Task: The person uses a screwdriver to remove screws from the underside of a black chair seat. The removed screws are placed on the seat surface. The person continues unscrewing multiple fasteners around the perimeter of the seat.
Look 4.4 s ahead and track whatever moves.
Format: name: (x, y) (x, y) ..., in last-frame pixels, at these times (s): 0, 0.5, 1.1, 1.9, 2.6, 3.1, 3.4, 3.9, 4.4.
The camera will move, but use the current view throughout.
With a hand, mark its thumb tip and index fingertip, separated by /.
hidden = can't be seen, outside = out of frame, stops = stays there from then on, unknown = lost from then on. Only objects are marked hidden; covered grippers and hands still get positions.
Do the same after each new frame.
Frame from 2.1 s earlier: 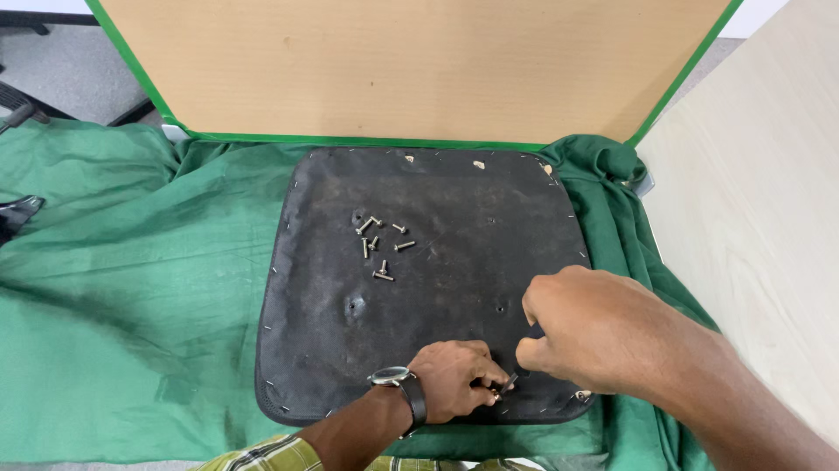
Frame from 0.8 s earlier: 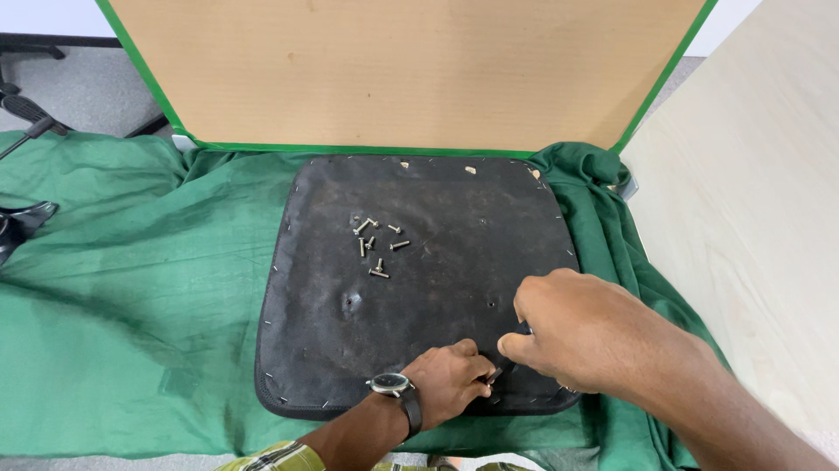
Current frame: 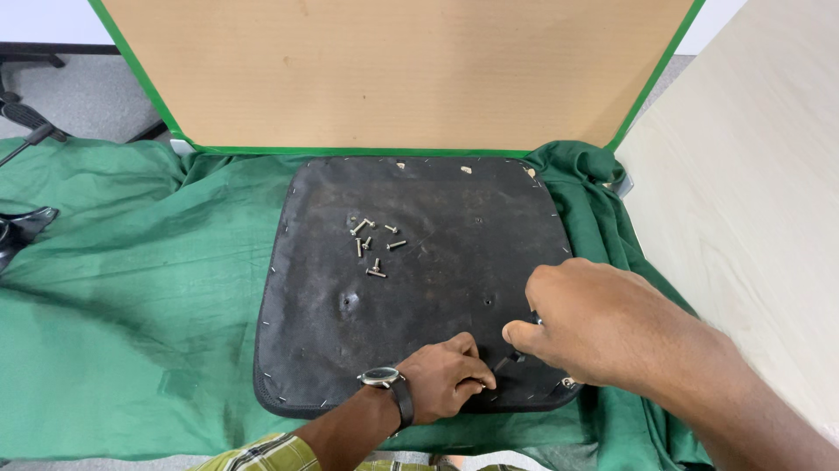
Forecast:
black-handled screwdriver: (515, 355) (515, 360) (515, 363) (512, 366) (496, 363) stops
left hand: (483, 390)/(491, 387) (482, 392)/(492, 377) (478, 389)/(490, 383) (481, 391)/(475, 376) (478, 392)/(482, 380) stops
right hand: (515, 334)/(578, 353) (516, 337)/(581, 356) (517, 339)/(582, 358) (513, 344)/(578, 366) (493, 343)/(554, 360) (488, 336)/(550, 351) (487, 333)/(548, 349) (488, 336)/(555, 361) (495, 337)/(555, 359)

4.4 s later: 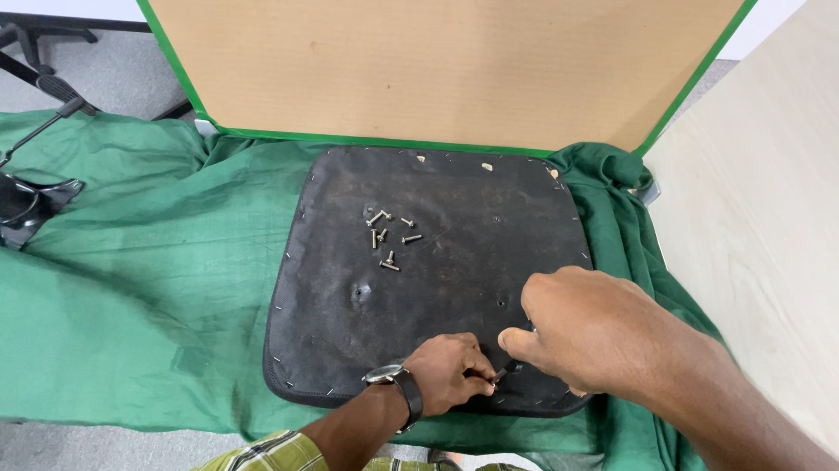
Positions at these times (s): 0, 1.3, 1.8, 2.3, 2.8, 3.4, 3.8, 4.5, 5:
black-handled screwdriver: (513, 362) (508, 358) (511, 355) (509, 353) (515, 353) (517, 352) (517, 349) (530, 353) (523, 355)
right hand: (515, 340)/(576, 367) (494, 305)/(543, 340) (509, 353)/(496, 325) (510, 344)/(537, 332) (505, 317)/(576, 356) (515, 348)/(516, 329) (535, 347)/(518, 316) (513, 315)/(579, 339) (526, 344)/(551, 336)

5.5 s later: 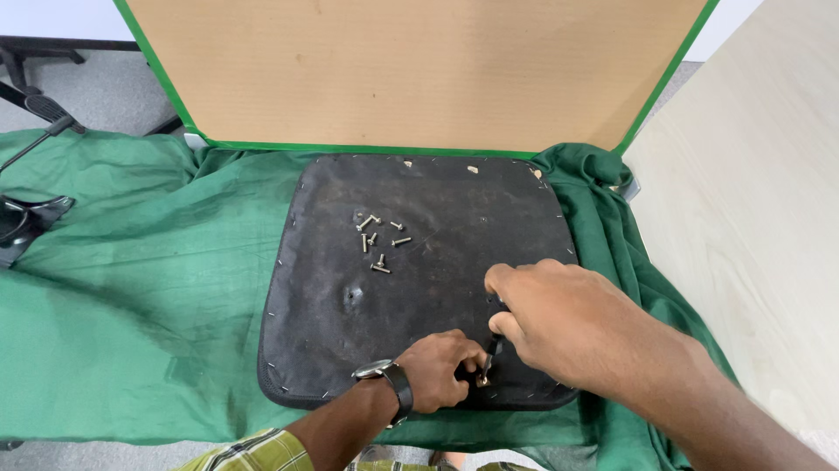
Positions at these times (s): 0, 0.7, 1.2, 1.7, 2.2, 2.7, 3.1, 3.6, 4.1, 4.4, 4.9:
left hand: (465, 386)/(481, 369) (491, 376)/(486, 370) (488, 372)/(485, 381) (477, 391)/(484, 373) (495, 389)/(481, 372) (492, 379)/(483, 377) (495, 367)/(477, 386) (482, 380)/(482, 370) (496, 384)/(482, 372) (493, 378)/(492, 369) (487, 382)/(483, 367)
right hand: (504, 331)/(515, 309) (495, 302)/(547, 327) (503, 344)/(503, 318) (497, 326)/(522, 312) (492, 305)/(556, 333) (507, 308)/(536, 329) (521, 333)/(501, 305) (501, 331)/(539, 329) (493, 304)/(552, 337) (492, 340)/(503, 322) (519, 338)/(521, 311)

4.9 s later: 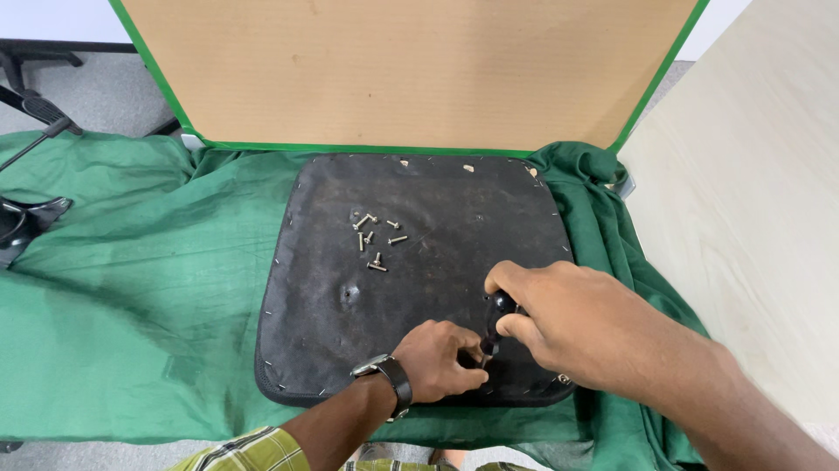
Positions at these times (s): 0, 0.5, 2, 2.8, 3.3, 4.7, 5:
left hand: (483, 377)/(479, 362) (497, 371)/(484, 355) (494, 371)/(477, 356) (493, 372)/(478, 360) (487, 364)/(480, 356) stops
right hand: (513, 332)/(516, 306) (485, 305)/(558, 322) (483, 307)/(532, 334) (484, 299)/(532, 320) (487, 333)/(491, 305) (476, 295)/(514, 320) (489, 296)/(535, 324)

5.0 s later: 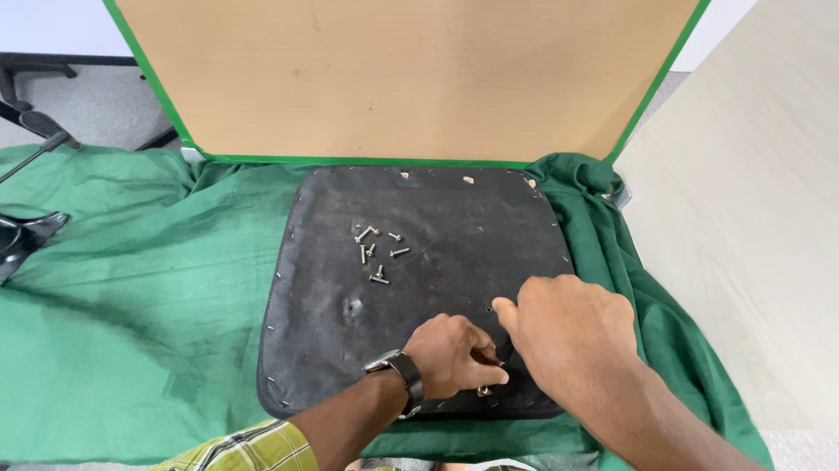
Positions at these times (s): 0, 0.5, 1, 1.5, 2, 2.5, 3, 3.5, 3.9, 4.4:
black-handled screwdriver: (503, 351) (501, 354) (498, 342) (490, 341) (493, 343) (499, 355) (508, 361) (502, 360) (511, 358) (503, 361)
left hand: (499, 378)/(491, 366) (499, 378)/(484, 374) (491, 377)/(470, 375) (489, 379)/(481, 371) (490, 378)/(483, 373) (491, 382)/(485, 378) (494, 386)/(489, 375) (491, 390)/(481, 389) (500, 387)/(478, 406) (491, 386)/(470, 402)
right hand: (500, 309)/(547, 337) (491, 312)/(538, 333) (504, 338)/(488, 306) (494, 331)/(470, 296) (490, 330)/(490, 294) (495, 344)/(514, 308) (502, 385)/(490, 368) (498, 378)/(500, 343) (504, 371)/(517, 340) (494, 364)/(523, 364)

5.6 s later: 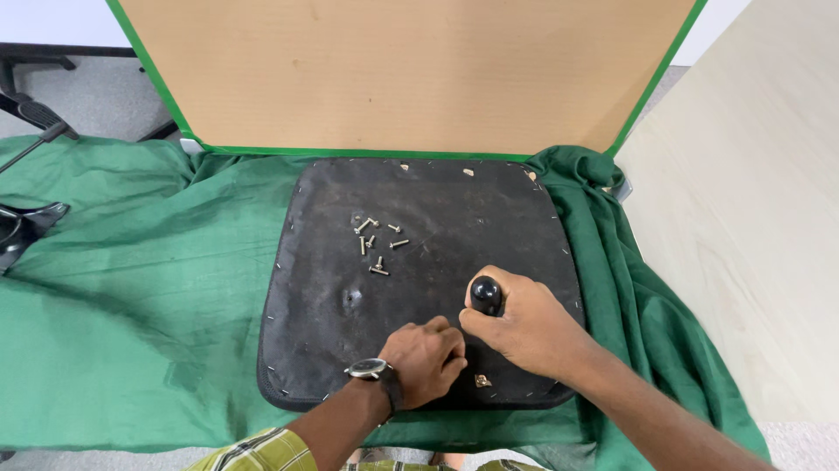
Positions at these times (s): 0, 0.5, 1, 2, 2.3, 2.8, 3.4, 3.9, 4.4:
black-handled screwdriver: (486, 300) (422, 274) (427, 283) (424, 284) (428, 284) (451, 288) (502, 301) (511, 297) (539, 305)
silver screw: (379, 272) (379, 272) (369, 264) (374, 260) (382, 259) (398, 258) (449, 282) hidden hidden
left hand: (462, 362)/(455, 360) (398, 313)/(386, 302) (379, 283)/(362, 260) (373, 265)/(379, 256) (382, 259)/(386, 249) (403, 265)/(396, 231) (442, 286)/(439, 264) (441, 324)/(442, 304) (475, 330)/(475, 306)
right hand: (468, 314)/(476, 312) (407, 288)/(429, 290) (394, 276)/(412, 273) (389, 276)/(399, 268) (393, 274)/(401, 266) (411, 266)/(416, 270) (456, 274)/(462, 279) (488, 293)/(500, 296) (523, 308)/(535, 284)

